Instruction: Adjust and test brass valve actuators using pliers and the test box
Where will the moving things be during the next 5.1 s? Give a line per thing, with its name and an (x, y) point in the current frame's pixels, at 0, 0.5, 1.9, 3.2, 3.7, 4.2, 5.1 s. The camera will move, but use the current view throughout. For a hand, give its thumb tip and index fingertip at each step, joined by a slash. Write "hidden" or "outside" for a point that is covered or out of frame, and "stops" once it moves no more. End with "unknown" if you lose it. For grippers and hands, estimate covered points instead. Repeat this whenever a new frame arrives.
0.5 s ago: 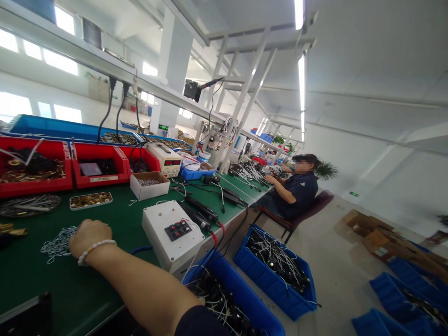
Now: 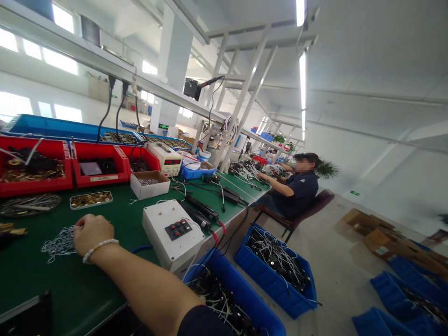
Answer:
black actuator with brass valve: hidden (44, 318) outside hidden hidden (45, 319) (44, 318)
blue-handled pliers: (140, 249) (140, 249) (140, 249) (116, 269) (113, 271) (118, 274) (106, 280)

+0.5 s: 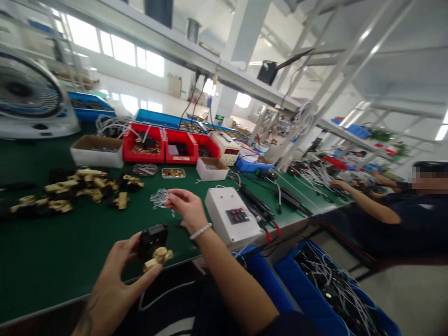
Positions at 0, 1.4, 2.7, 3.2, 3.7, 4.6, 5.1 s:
black actuator with brass valve: (155, 246) (162, 271) hidden hidden (153, 247) stops
blue-handled pliers: (184, 225) (184, 225) (186, 232) (184, 233) (187, 236) (182, 238) (217, 199)
right hand: (164, 192)/(164, 194) (158, 262)/(153, 265) (178, 249)/(194, 223) (172, 252)/(190, 224) (174, 260)/(190, 227) (190, 237)/(185, 232) (201, 214)/(199, 205)

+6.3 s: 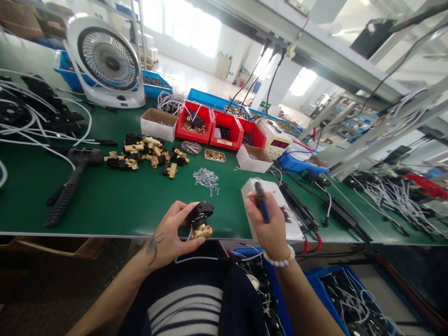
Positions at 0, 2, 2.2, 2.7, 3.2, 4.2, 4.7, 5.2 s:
blue-handled pliers: (262, 201) (195, 225) (235, 204) (222, 223) (240, 212) (221, 223) (252, 208) (225, 221)
right hand: (244, 208)/(239, 201) (204, 226)/(201, 215) (222, 219)/(226, 203) (240, 220)/(235, 212) (242, 215)/(239, 210) (241, 217)/(238, 215) (243, 212)/(242, 210) (237, 223)/(236, 221)

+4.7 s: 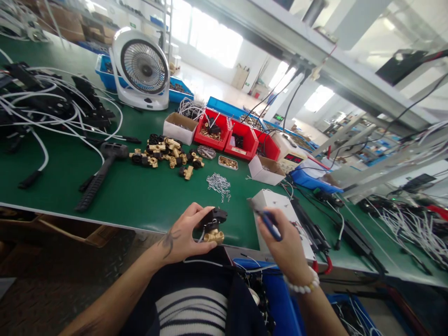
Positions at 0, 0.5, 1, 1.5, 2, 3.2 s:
blue-handled pliers: (266, 219) (236, 228) (253, 228) (218, 247) (235, 230) (297, 223)
left hand: (213, 241)/(217, 209) (212, 240)/(216, 211) (218, 241)/(216, 224) (216, 245)/(217, 231) (217, 243)/(216, 226) (215, 241)/(214, 211)
right hand: (257, 222)/(255, 219) (249, 231)/(247, 229) (237, 226)/(237, 224) (228, 229)/(220, 233) (239, 223)/(238, 221) (263, 221)/(259, 219)

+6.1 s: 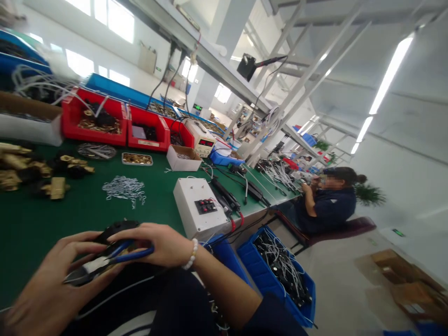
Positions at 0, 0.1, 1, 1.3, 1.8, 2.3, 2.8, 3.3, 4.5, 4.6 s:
blue-handled pliers: (112, 259) (145, 228) (183, 212) (191, 204) (146, 233) (173, 213) (179, 215) (148, 232) (181, 209) (158, 224)
right hand: (121, 262)/(111, 245) (135, 240)/(138, 223) (171, 212)/(165, 210) (173, 210)/(168, 206) (166, 225)/(158, 226) (171, 214)/(164, 212) (172, 214)/(167, 213) (167, 223)/(158, 224) (169, 211)/(161, 210) (166, 217)/(159, 219)

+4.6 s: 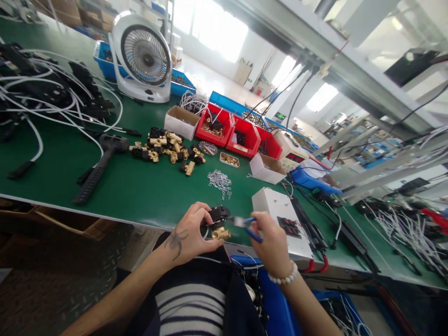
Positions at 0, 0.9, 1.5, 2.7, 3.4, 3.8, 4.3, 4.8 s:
black actuator with brass valve: (219, 222) (219, 223) (220, 224) (219, 230) (220, 223) (219, 223) (217, 217) (237, 233)
blue-handled pliers: (247, 226) (245, 229) (235, 230) (228, 219) (238, 228) (234, 229) (237, 216) hidden
left hand: (219, 239)/(210, 226) (219, 238)/(209, 226) (217, 238)/(209, 227) (221, 238)/(216, 228) (218, 238)/(211, 226) (219, 238)/(211, 226) (218, 228)/(204, 216) (241, 254)/(235, 236)
right hand: (256, 223)/(249, 222) (256, 226)/(248, 223) (250, 233)/(242, 231) (223, 223)/(225, 211) (252, 228)/(246, 222) (246, 229)/(239, 224) (231, 222)/(236, 215) (246, 234)/(248, 204)

